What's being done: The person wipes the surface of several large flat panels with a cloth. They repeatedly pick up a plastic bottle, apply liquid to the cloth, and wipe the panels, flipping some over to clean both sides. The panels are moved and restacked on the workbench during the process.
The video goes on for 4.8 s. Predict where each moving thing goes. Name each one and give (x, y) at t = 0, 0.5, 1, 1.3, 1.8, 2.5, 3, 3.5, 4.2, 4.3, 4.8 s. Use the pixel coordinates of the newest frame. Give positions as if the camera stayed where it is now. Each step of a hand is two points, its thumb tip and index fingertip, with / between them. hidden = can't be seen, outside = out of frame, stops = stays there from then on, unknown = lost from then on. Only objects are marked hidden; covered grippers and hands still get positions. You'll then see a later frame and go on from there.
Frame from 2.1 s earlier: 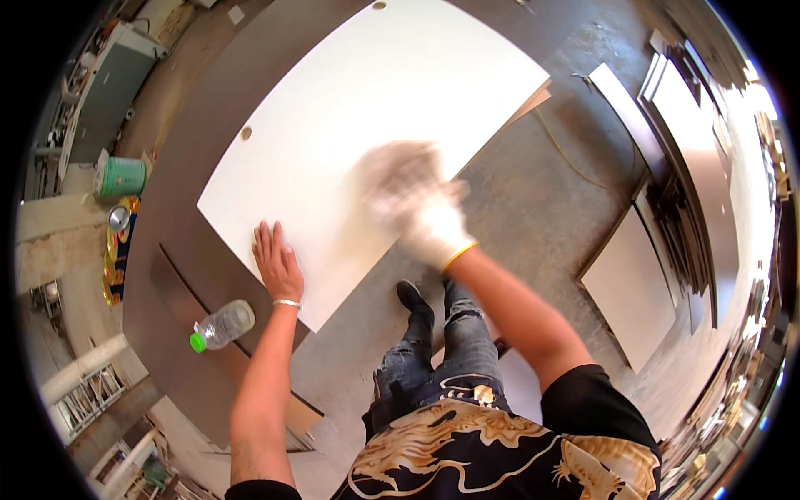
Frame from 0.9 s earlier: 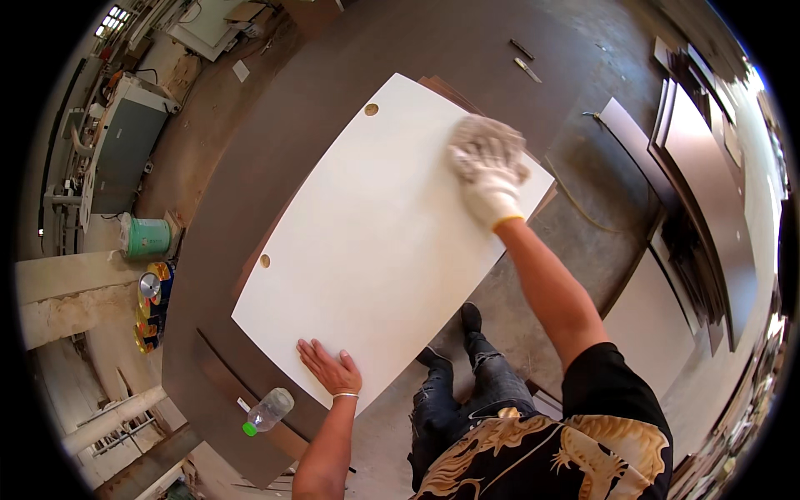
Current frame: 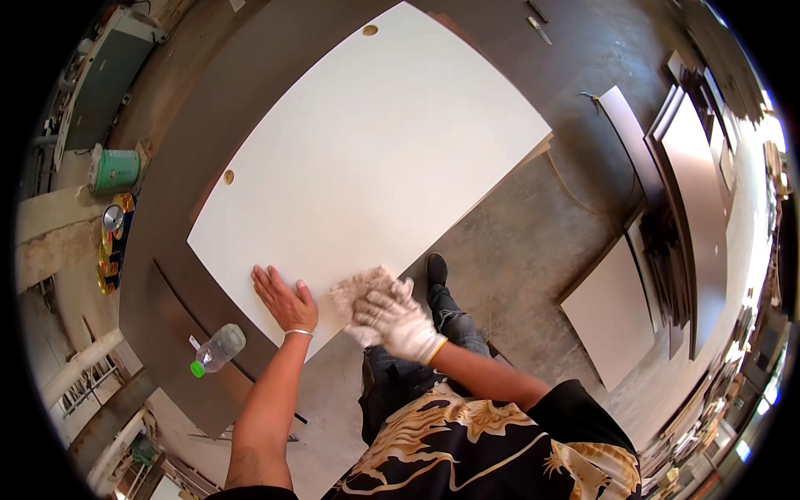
beige wiping cloth: (366, 300) (386, 286) (382, 282) (461, 217) (400, 268) (386, 178) (427, 211) (365, 286) (346, 303) (374, 277) (363, 288)
left hand: (299, 280)/(271, 263) (302, 279)/(271, 264) (307, 267)/(278, 254) (310, 269)/(281, 254) (304, 275)/(276, 251) (310, 278)/(279, 254) (303, 321)/(287, 300) (329, 362)/(304, 337) stops
right hand: (376, 336)/(358, 316) (382, 307)/(366, 287) (373, 310)/(356, 287) (441, 251)/(432, 227) (386, 298)/(364, 278) (372, 210)/(373, 175) (433, 242)/(407, 220) (383, 312)/(357, 296) (362, 334)/(340, 317) (389, 306)/(366, 288) (386, 312)/(355, 299)

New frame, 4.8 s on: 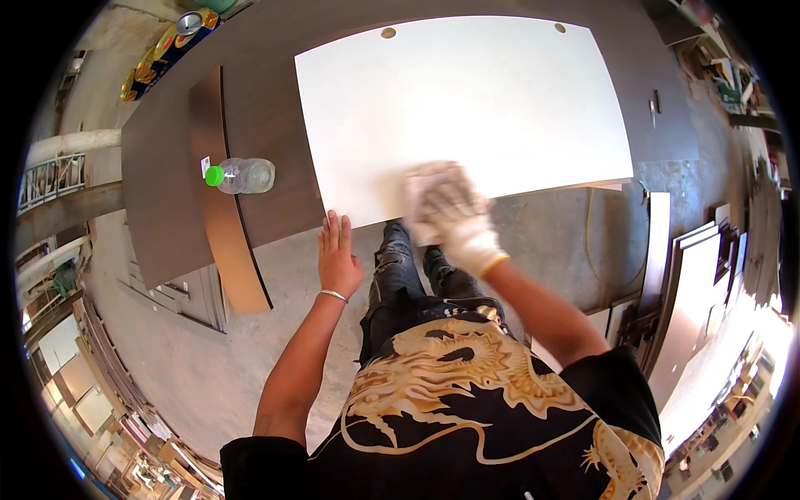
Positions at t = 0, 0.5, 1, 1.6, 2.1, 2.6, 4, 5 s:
beige wiping cloth: (438, 197) (402, 202) (407, 201) (581, 232) (566, 291) (429, 229) (458, 205) (442, 212)
clear plastic bottle with green cap: (242, 175) (242, 175) (242, 175) (242, 175) (254, 166) (312, 171) (257, 164) (257, 164)
left hand: (348, 255)/(345, 215) (349, 254)/(346, 212) (351, 255)/(348, 212) (321, 238)/(304, 208) (269, 169)/(255, 154) (328, 169)/(334, 162) (353, 148)/(355, 121) (365, 156)/(366, 119)
right hand: (444, 231)/(424, 203) (408, 241)/(389, 212) (410, 240)/(393, 206) (599, 239)/(589, 229) (573, 313)/(566, 288) (444, 248)/(440, 217) (440, 222)/(446, 198) (433, 234)/(442, 202)

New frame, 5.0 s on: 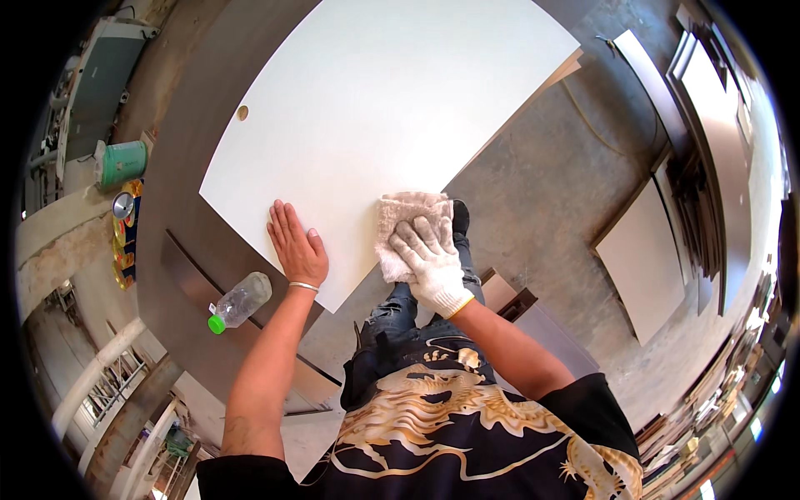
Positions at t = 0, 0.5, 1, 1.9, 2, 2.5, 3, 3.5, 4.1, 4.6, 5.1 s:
beige wiping cloth: (411, 229) (438, 149) (553, 55) (545, 59) (512, 45) (410, 16) outside (467, 129) (535, 67) (604, 73) outside
white and brown panel with two hinge holes: (372, 125) (372, 125) (372, 125) (367, 115) (363, 111) (385, 93) (383, 89) (392, 83) (430, 113) (455, 125) outside
left hand: (312, 231)/(286, 203) (310, 233)/(285, 207) (314, 229)/(289, 202) (341, 224)/(308, 195) (345, 226)/(309, 194) (427, 234)/(389, 198) (405, 226)/(379, 190) (393, 228)/(371, 194) (455, 209)/(435, 179) (502, 230)/(479, 186) (269, 235)/(227, 243)
right hand: (419, 253)/(403, 221) (432, 188)/(415, 159) (524, 92)/(506, 64) (510, 81)/(514, 54) (478, 74)/(482, 44) (403, 46)/(391, 31) (491, 18)/outside (479, 166)/(451, 144) (536, 81)/(526, 59) (617, 61)/(598, 54) outside

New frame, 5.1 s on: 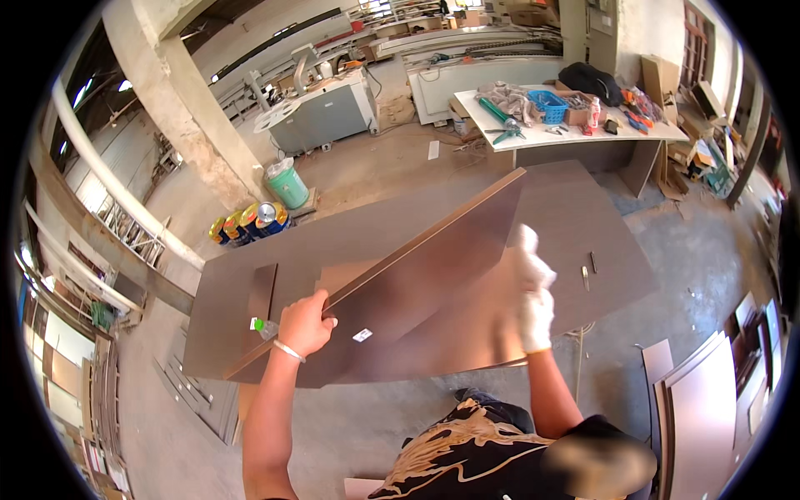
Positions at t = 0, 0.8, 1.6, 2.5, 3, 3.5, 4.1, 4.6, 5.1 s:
beige wiping cloth: (528, 260) (511, 182) (500, 315) hidden hidden hidden hidden hidden hidden
white and brown panel with two hinge holes: (419, 278) (398, 280) (392, 330) (379, 402) outside outside outside outside outside
left hand: (331, 319)/(322, 310) (253, 345)/(240, 346) (279, 398)/(286, 386) (337, 474)/(340, 467) outside outside outside outside outside
right hand: (523, 289)/(519, 278) (526, 197)/(525, 197) (521, 314)/(513, 297) (423, 241)/(413, 226) (342, 401)/(340, 398) (370, 468)/(378, 470) (373, 489)/(376, 485) outside/(372, 488) outside/(378, 497)

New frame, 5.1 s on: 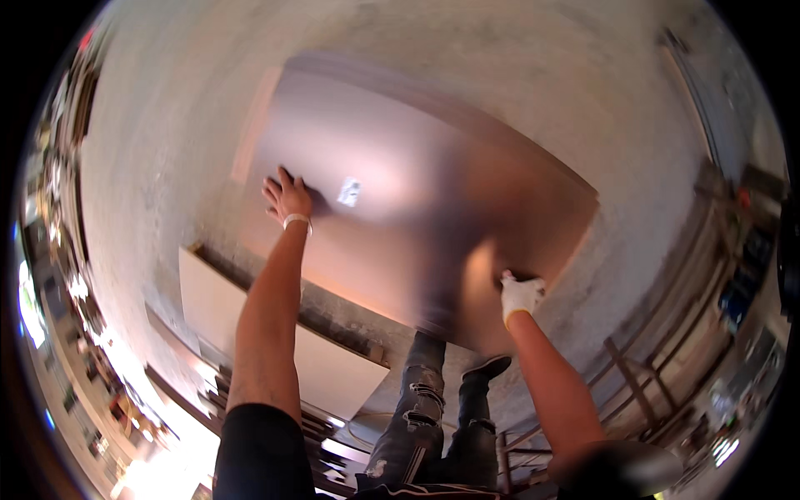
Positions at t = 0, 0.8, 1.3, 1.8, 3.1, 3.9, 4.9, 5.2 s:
beige wiping cloth: hidden (570, 499) (570, 499) (580, 486) (685, 413) (681, 417) (670, 415) (585, 474)
glossy brown panel with white label: (643, 495) (643, 495) (643, 495) (648, 472) (632, 447) (622, 442) (617, 442) (612, 442)
left hand: (302, 177)/(280, 165) (443, 347)/(439, 335) (586, 430)/(588, 427) (629, 437)/(641, 433) (623, 452)/(632, 446) (624, 454)/(633, 447) (611, 459)/(613, 456) (642, 448)/(652, 439)
right hand: (505, 273)/(541, 279) (516, 443)/(516, 433) (565, 495)/(572, 498) (591, 478)/(588, 482) (687, 406)/(689, 399) (676, 420)/(686, 410) (654, 418)/(670, 406) (574, 472)/(586, 464)

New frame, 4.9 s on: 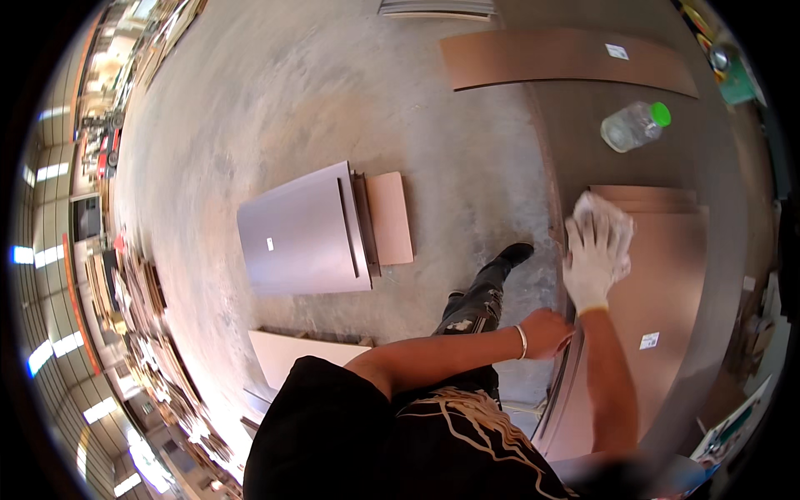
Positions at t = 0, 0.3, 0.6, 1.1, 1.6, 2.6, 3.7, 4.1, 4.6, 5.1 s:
beige wiping cloth: (601, 231) (581, 388) (601, 324) (554, 441) (554, 402) (636, 429) (674, 360) (644, 410) (658, 381) (647, 413)
glossy brown panel with white label: (631, 327) (629, 332) (629, 332) (629, 332) (629, 332) (618, 336) (627, 332) stops
left hand: (560, 342)/(561, 337) (618, 305)/(627, 284) (637, 272)/(643, 238) (620, 247)/(636, 223) (611, 365)/(629, 368) (587, 351)/(608, 357) (572, 353)/(597, 363) (571, 352)/(597, 362) (575, 348)/(597, 357) (613, 305)/(635, 292)
right hand: (571, 252)/(571, 219) (558, 389)/(563, 371) (567, 326)/(571, 304) (552, 456)/(560, 446) (551, 379)/(570, 402) (644, 412)/(652, 416) (671, 352)/(674, 346) (650, 390)/(655, 395) (660, 366)/(661, 358) (643, 409)/(653, 405)

